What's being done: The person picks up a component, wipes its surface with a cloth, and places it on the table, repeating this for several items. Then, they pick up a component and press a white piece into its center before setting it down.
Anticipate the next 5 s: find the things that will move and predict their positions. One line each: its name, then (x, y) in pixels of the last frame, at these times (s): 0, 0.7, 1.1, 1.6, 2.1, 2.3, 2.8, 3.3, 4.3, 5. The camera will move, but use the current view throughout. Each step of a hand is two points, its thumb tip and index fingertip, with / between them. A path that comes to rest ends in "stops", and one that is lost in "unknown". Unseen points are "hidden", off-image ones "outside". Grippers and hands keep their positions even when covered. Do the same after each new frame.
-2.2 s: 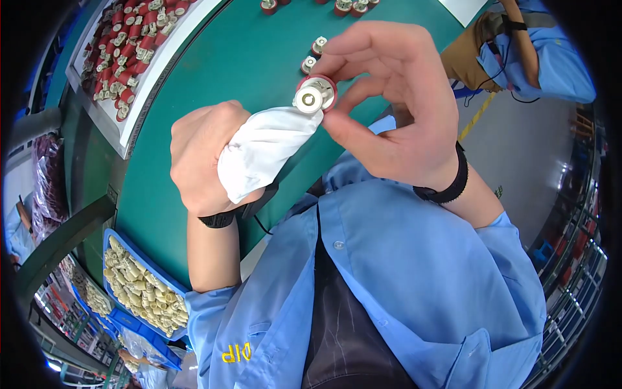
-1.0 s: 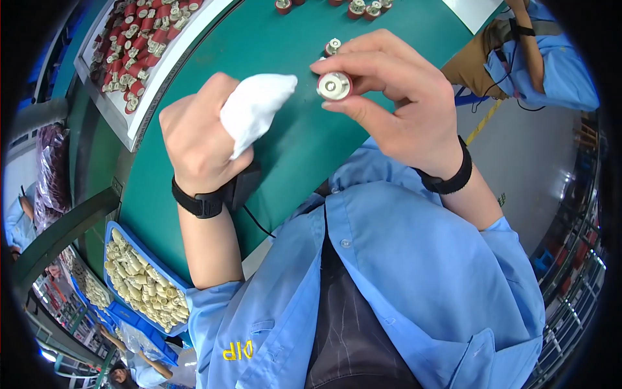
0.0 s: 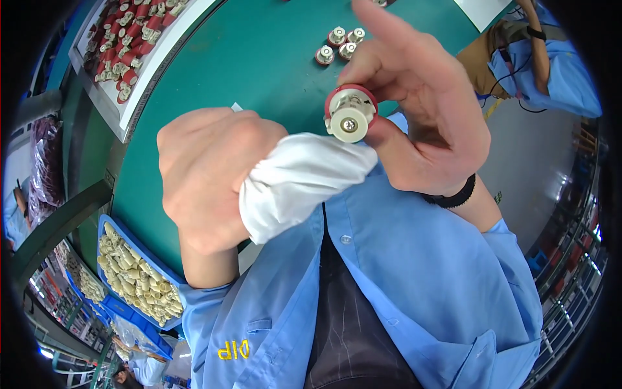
white cloth: (299, 180) (301, 161) (264, 167) (278, 144) (226, 117) (292, 172) (283, 160) (212, 157) (239, 174) (267, 194)
red and cream cylindrical component: (350, 113) (340, 97) (340, 85) (341, 88) (348, 96) (331, 94) (334, 107) (331, 130) (334, 127) (316, 150)
left hand: (307, 180)/(276, 141) (292, 157)/(261, 117) (273, 144)/(243, 105) (296, 150)/(263, 106) (257, 132)/(222, 94) (283, 154)/(252, 115) (293, 165)/(259, 126) (258, 197)/(223, 121) (272, 164)/(231, 136) (281, 192)/(247, 146)
right hand: (350, 101)/(330, 40) (355, 106)/(358, 30) (365, 98)/(373, 22) (355, 99)/(325, 38) (338, 85)/(317, 47) (334, 83)/(307, 54) (347, 102)/(285, 76) (351, 133)/(290, 116) (347, 132)/(298, 100) (329, 151)/(282, 117)

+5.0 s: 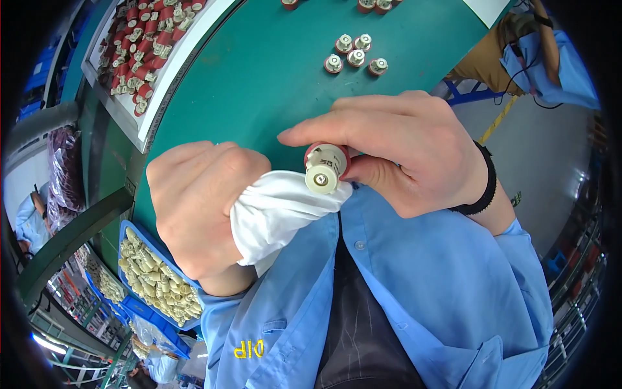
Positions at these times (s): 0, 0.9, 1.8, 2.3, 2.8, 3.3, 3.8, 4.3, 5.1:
white cloth: (280, 209) (264, 213) (258, 259) (249, 218) (221, 207) (250, 239) (236, 91) (251, 94) (261, 96)
red and cream cylindrical component: (326, 166) (337, 160) (330, 187) (336, 189) (344, 181) (337, 190) (420, 58) (389, 50) hidden
left hand: (293, 206)/(260, 164) (277, 200)/(240, 169) (273, 235)/(238, 209) (278, 213)/(231, 178) (269, 204)/(214, 177) (285, 223)/(236, 186) (240, 96)/(245, 88) (252, 99)/(256, 104) (257, 103)/(265, 100)
right hand: (340, 166)/(291, 138) (338, 177)/(306, 144) (333, 202)/(301, 164) (344, 204)/(314, 174) (350, 190)/(316, 174) (347, 191)/(313, 176) (412, 76)/(407, 55) (394, 64)/(382, 37) (343, 74)/(327, 64)

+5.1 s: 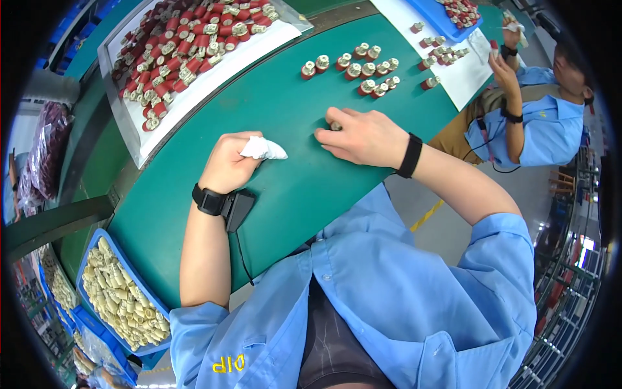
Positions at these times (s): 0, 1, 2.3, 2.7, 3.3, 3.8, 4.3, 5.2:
white cloth: (262, 150) (254, 152) (241, 154) (239, 154) stops
group of five red and cream components: (338, 126) (314, 102) stops
left hand: (258, 155)/(265, 154) (254, 154)/(257, 158) (246, 156)/(254, 156) (243, 155)/(250, 156) (242, 154)/(252, 154) (242, 156)/(253, 154) (241, 155)/(249, 154) (238, 157)/(248, 153)
right hand: (333, 145)/(323, 134) (379, 57)/(388, 42) (459, 61)/(454, 46) (455, 67)/(451, 49) (455, 69)/(453, 51) (467, 58)/(465, 56) (467, 52)/(458, 63) (467, 60)/(460, 70)

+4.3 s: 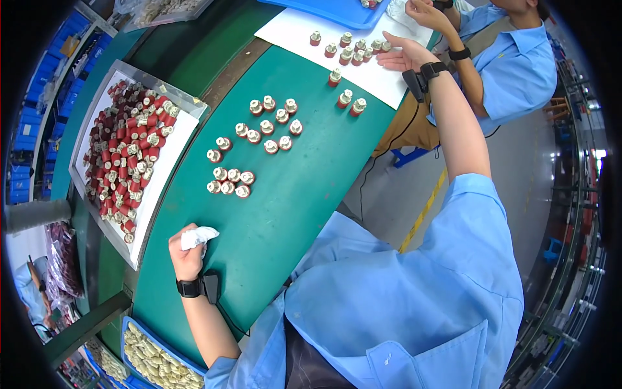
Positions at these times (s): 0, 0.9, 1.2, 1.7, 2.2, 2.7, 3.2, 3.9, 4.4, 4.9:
right hand: (382, 31)/(382, 45) (388, 39)/(389, 51) (386, 40)/(385, 53) (391, 41)/(386, 52) (387, 39)/(389, 53) (387, 40)/(385, 54) (360, 40)/(381, 34) (340, 47)/(364, 46) (337, 50)/(362, 53) (351, 55)/(370, 35)

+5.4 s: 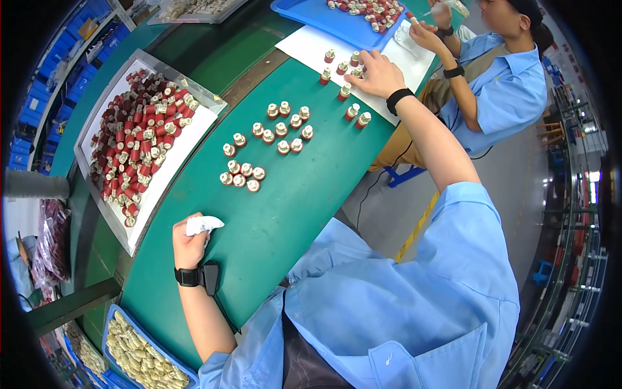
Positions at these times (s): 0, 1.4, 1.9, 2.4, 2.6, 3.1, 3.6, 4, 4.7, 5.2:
white cloth: (202, 226) (203, 224) (203, 218) (153, 220) (143, 221) (147, 216) stops
bunch of seven red and cream components: (360, 68) (370, 70) (378, 79) (196, 228) (180, 212) (189, 212) (186, 215) (183, 217) (188, 220) (188, 220)
left hand: (205, 225)/(209, 229) (205, 227)/(209, 230) (206, 219)/(209, 219) (150, 214)/(150, 207) (143, 216)/(143, 211) (146, 211)/(147, 207) stops
right hand: (350, 78)/(362, 60) (365, 76)/(370, 68) (352, 81)/(358, 79) (191, 234)/(192, 221) (178, 220)/(180, 208) (191, 223)/(181, 201) (193, 232)/(175, 205) (196, 240)/(169, 206) (209, 238)/(170, 205) (226, 239)/(185, 220)

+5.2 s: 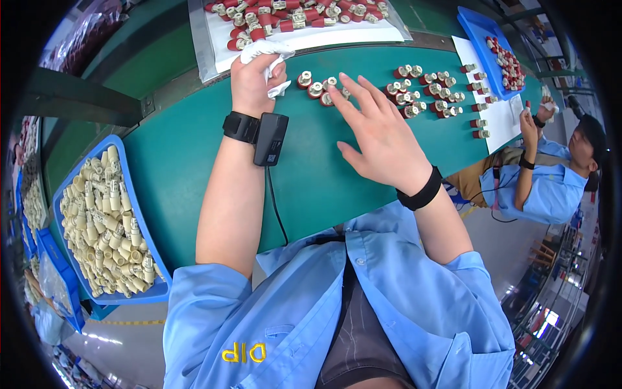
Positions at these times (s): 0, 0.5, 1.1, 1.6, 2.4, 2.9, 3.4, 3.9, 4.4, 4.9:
white cloth: (265, 55) (253, 62) (233, 70) (237, 69) (238, 74) (235, 75) (251, 74) (274, 65) (283, 60) (273, 59)
bunch of three red and cream components: hidden hidden (486, 90) (486, 90) (483, 89) (482, 81) (509, 83) (396, 79) (339, 62) (361, 61)
left hand: (272, 54)/(278, 51) (254, 59)/(257, 55) (235, 62)/(232, 75) (237, 66)/(239, 71) (243, 69)/(245, 67) (240, 71)/(242, 69) (254, 70)/(257, 64) (277, 66)/(282, 61) (292, 60)/(295, 55) (281, 61)/(287, 55)
right hand: (349, 138)/(334, 88) (353, 137)/(358, 85) (500, 143)/(501, 138) (492, 102)/(494, 99) (475, 94)/(479, 74) (473, 86)/(475, 68) (496, 81)/(498, 75) (394, 90)/(391, 74) (344, 73)/(334, 57) (404, 68)/(393, 27)

